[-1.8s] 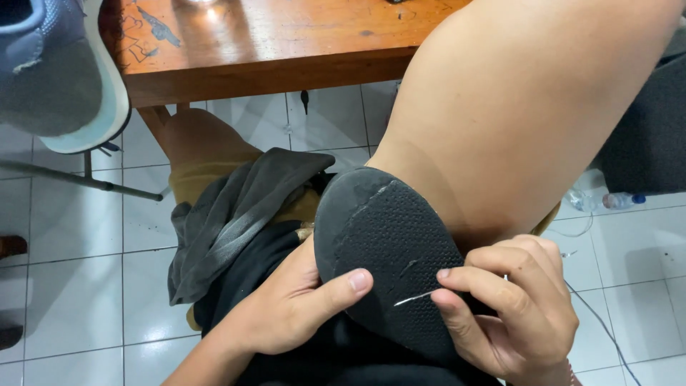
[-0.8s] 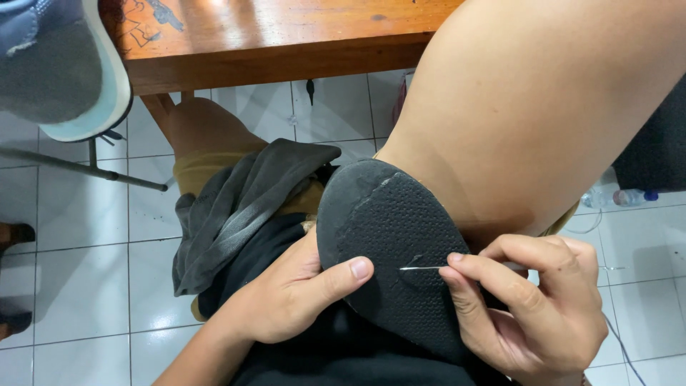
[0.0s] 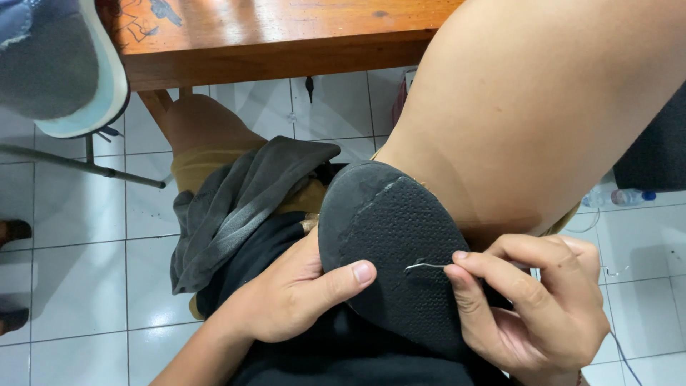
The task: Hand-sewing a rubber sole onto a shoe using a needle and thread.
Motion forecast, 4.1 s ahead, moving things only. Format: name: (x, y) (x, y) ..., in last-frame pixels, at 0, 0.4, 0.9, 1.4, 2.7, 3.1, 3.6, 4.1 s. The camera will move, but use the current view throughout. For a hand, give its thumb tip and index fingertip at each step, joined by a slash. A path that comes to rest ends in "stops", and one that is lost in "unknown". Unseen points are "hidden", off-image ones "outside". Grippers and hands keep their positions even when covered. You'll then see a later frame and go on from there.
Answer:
shoe with black rubber sole: (411, 279) (409, 280) (410, 279) (409, 279) (414, 279) (417, 281) (414, 280) (413, 293)
thin metal hooked pick tool: (510, 267) (515, 276) (513, 273) (512, 272) (510, 286) (508, 286) (493, 274) (502, 289)
left hand: (365, 267)/(389, 239) (365, 267)/(389, 242) (365, 268)/(390, 236) (365, 268)/(390, 241) (343, 238)/(349, 231) (352, 237)/(361, 229) (355, 239)/(356, 269) (359, 245)/(350, 292)
right hand: (454, 256)/(465, 257) (452, 274)/(467, 275) (444, 269)/(459, 270) (444, 270)/(459, 271) (456, 287)/(458, 279) (452, 287)/(453, 281) (458, 265)/(434, 281) (453, 289)/(456, 303)

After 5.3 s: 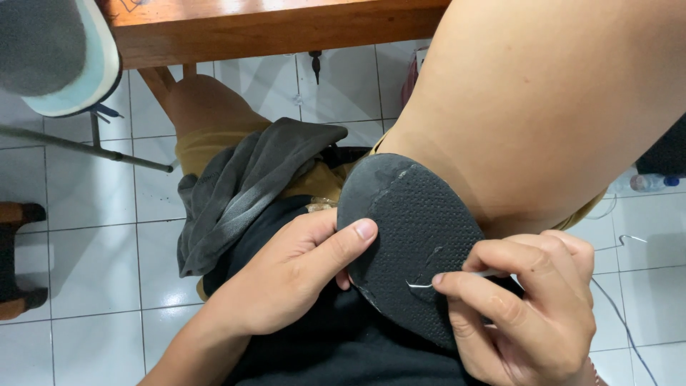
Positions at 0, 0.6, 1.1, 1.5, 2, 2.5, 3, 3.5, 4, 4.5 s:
right hand: (466, 268)/(441, 278) (467, 268)/(440, 278) (465, 272)/(442, 280) (463, 271)/(438, 278) (463, 266)/(439, 277) (455, 286)/(433, 288) (457, 280)/(431, 286) (461, 266)/(435, 284) (460, 271)/(432, 283) (464, 266)/(437, 278)

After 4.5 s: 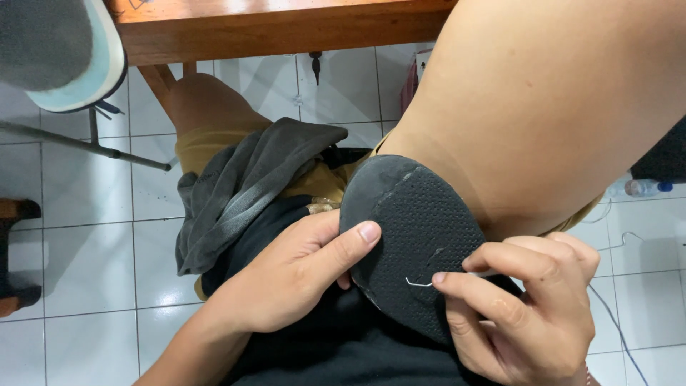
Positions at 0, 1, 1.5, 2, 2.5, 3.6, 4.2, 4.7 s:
shoe with black rubber sole: (430, 270) (429, 271) (429, 271) (430, 271) (430, 271) (432, 271) (411, 260) (410, 259)
thin metal hooked pick tool: (521, 265) (520, 262) (522, 262) (523, 262) (521, 263) (614, 241) (577, 262) (581, 260)
left hand: (372, 229)/(356, 269) (372, 227)/(358, 269) (371, 227)/(359, 269) (372, 227)/(357, 271) (372, 228)/(357, 269) (352, 208)/(338, 249) (311, 177)/(295, 221) (312, 176)/(309, 219)
right hand: (466, 267)/(439, 278) (462, 268)/(440, 276) (460, 267)/(439, 276) (461, 268)/(438, 275) (459, 270)/(437, 278) (559, 246)/(551, 254) (513, 260)/(507, 269) (530, 266)/(522, 260)

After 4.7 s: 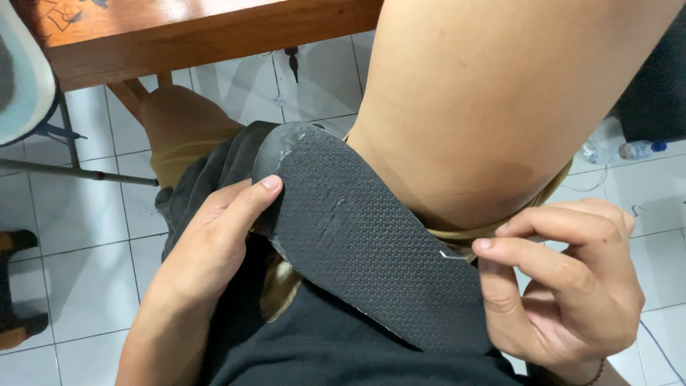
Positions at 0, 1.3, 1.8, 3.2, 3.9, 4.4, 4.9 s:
shoe with black rubber sole: (382, 252) (343, 212) stops
thin metal hooked pick tool: (542, 237) (526, 224) (519, 225) stops
left hand: (273, 179)/(275, 223) (357, 247)/(243, 125) stops
right hand: (494, 249)/(486, 244) (471, 234)/(456, 243) (457, 251)/(435, 260) (459, 243)/(431, 260) stops

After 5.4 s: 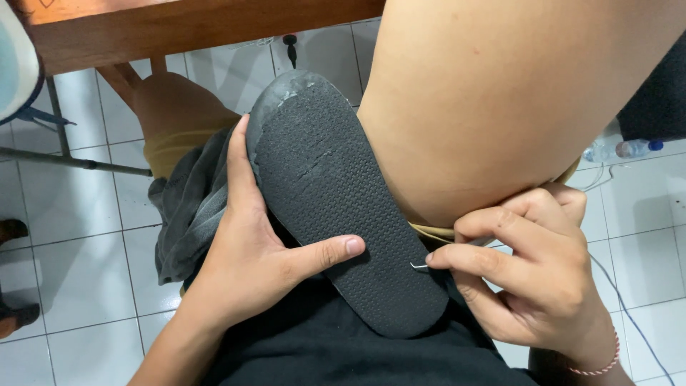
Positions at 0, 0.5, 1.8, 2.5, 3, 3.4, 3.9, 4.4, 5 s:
thin metal hooked pick tool: (519, 223) (520, 223) (522, 221) (532, 218) (533, 220) (533, 220) (538, 223) (537, 220) (530, 225)
right hand: (456, 245)/(437, 260) (458, 240)/(435, 254) (456, 238)/(436, 250) (463, 236)/(441, 242) (453, 235)/(435, 240) (454, 235)/(433, 239) (452, 238)/(430, 241) (462, 237)/(431, 243) (456, 240)/(430, 251)

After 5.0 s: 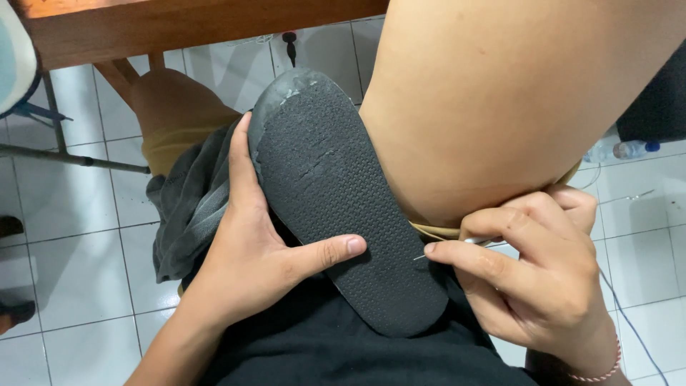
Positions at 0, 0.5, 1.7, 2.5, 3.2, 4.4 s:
thin metal hooked pick tool: (532, 224) (527, 224) (514, 235) (517, 233) (515, 233) (538, 223)
right hand: (457, 239)/(431, 250) (455, 247)/(433, 259) (453, 264)/(438, 278) (461, 274)/(447, 286) (459, 273)/(445, 290) (473, 251)/(457, 259)

